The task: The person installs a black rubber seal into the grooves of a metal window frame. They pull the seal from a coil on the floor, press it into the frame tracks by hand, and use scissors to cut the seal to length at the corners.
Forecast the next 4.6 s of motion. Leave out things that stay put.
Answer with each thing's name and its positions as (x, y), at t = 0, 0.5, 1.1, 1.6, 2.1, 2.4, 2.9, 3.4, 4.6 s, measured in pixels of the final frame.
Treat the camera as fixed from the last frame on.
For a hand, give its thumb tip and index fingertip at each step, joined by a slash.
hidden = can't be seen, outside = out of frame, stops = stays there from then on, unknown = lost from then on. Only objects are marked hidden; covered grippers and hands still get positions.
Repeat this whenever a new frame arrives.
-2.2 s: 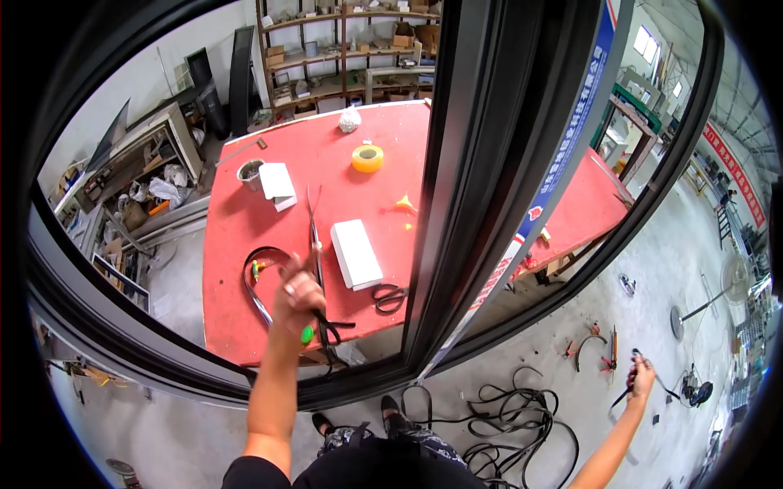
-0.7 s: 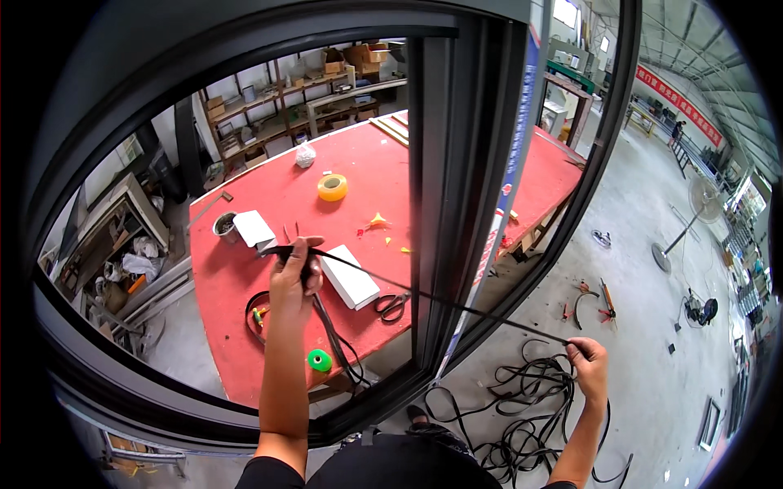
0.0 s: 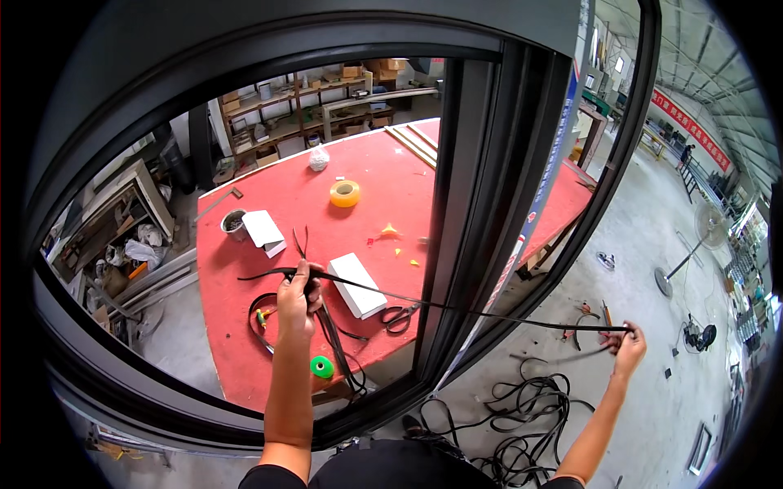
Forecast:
black rubber seal strip: (459, 311) (493, 305) (441, 299) (420, 278) (435, 333) (427, 322) (446, 300) (454, 263) (444, 247)
black rubber seal strip: (336, 325) (398, 374) (411, 362) (389, 320) (424, 287) stops
left hand: (301, 262)/(318, 272) (399, 308)/(414, 312) (340, 246)/(353, 245) (358, 188)/(367, 212) (403, 301)/(405, 300) (386, 259)/(396, 262) (406, 233)/(414, 245) (434, 98)/(422, 102) (427, 59)/(413, 81)
right hand: (623, 332)/(623, 323) (500, 317)/(494, 299) (511, 334)/(509, 326) (447, 339)/(433, 332) (436, 341)/(435, 327) (436, 337)/(437, 317) (459, 333)/(465, 315) (446, 325)/(449, 310) (436, 311)/(438, 295)

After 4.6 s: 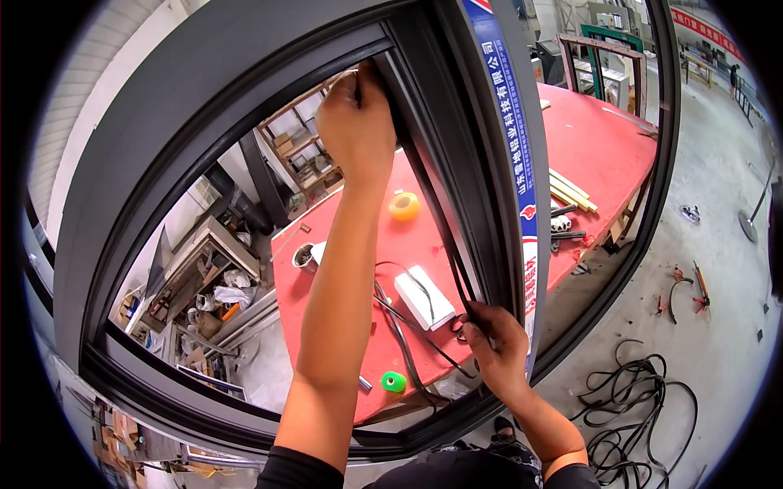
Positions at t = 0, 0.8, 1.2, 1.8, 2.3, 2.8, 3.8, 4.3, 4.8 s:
black rubber seal strip: (453, 263) (457, 253) (451, 253) (455, 278) (466, 290) (460, 286) stops
left hand: (366, 71)/(370, 98) (363, 72)/(379, 82) (371, 72)/(370, 88) (391, 109)/(392, 118) (409, 151)/(408, 156) (422, 184)/(419, 183) (440, 227)/(439, 216) (449, 237)/(450, 230) (467, 252)/(466, 246)
right hand: (470, 327)/(472, 309) (467, 313)/(473, 295) (464, 310)/(467, 294) (470, 345)/(477, 328) (478, 352)/(485, 346) (477, 350)/(477, 343) (477, 339)/(474, 334) (479, 337)/(482, 328) (443, 258)/(420, 244)

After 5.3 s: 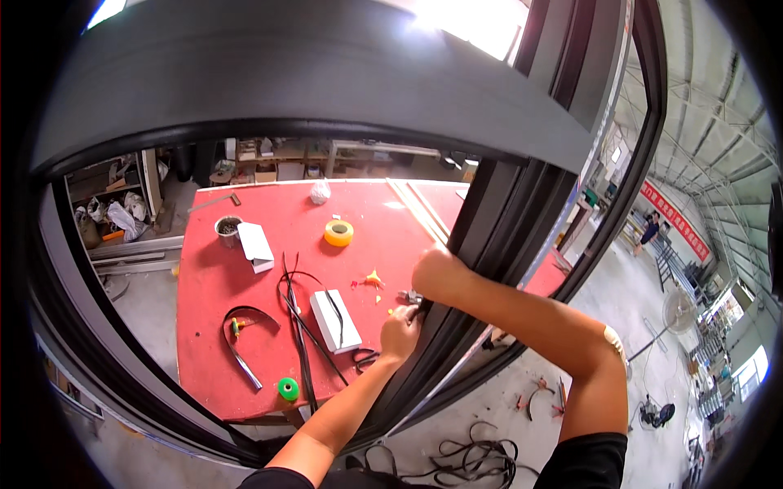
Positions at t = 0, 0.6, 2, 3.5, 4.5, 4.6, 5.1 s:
black rubber seal strip: (422, 308) (422, 319) (405, 346) (398, 365) (395, 366) stops
left hand: (421, 312)/(418, 306) (416, 330)/(414, 325) (393, 393)/(388, 394) (375, 426)/(373, 428) (374, 421)/(371, 423) (374, 421)/(371, 423) (381, 424)/(379, 426)
right hand: (431, 285)/(433, 285) (421, 307)/(426, 304) (421, 306)/(424, 304) (413, 336)/(417, 326) (411, 336)/(415, 327) (411, 336)/(414, 328) (407, 339)/(411, 334)

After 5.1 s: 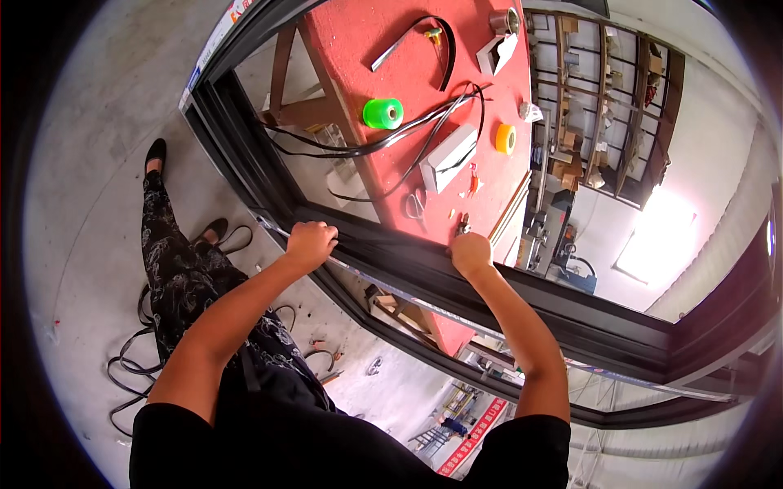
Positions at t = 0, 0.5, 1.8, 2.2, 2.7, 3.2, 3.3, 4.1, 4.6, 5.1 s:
black rubber seal strip: (414, 244) (397, 239) (390, 234) (414, 242) (537, 287) stops
black rubber seal strip: (431, 134) (431, 134) (431, 134) (431, 134) (431, 134) (446, 119) (443, 141) (492, 277) (407, 272) (538, 358)
left hand: (334, 243)/(328, 240) (247, 227)/(241, 221) (213, 221)/(211, 217) (203, 215)/(202, 213) (233, 206)/(231, 203) (221, 218)/(217, 214) (241, 209)/(239, 205) (505, 289)/(494, 297) (518, 118)/(509, 133) (555, 335)/(532, 350)
right hand: (453, 249)/(457, 252) (430, 248)/(443, 247) (400, 232)/(404, 234) (440, 244)/(440, 247) (547, 236)/(551, 229) (394, 173)/(400, 177) (415, 180)/(415, 185) (453, 353)/(455, 345) (357, 386)/(359, 387) (522, 392)/(535, 389)

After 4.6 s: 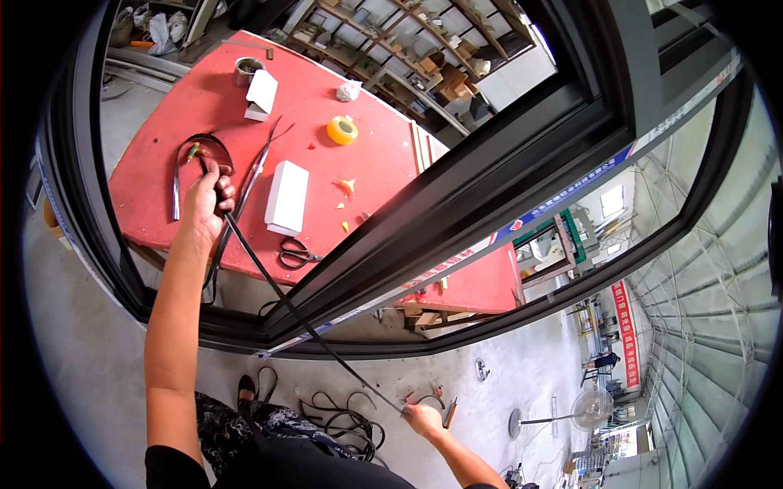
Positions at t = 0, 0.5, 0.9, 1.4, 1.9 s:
black rubber seal strip: (294, 312) (417, 286) (450, 262) (480, 215) (516, 179)
left hand: (216, 161)/(226, 171) (398, 251)/(409, 283) (438, 284)/(429, 286) (456, 238)/(447, 234) (520, 168)/(517, 169)
right hand: (400, 416)/(406, 415) (461, 327)/(463, 314) (507, 245)/(484, 216) (537, 205)/(525, 180) (496, 260)/(516, 235)

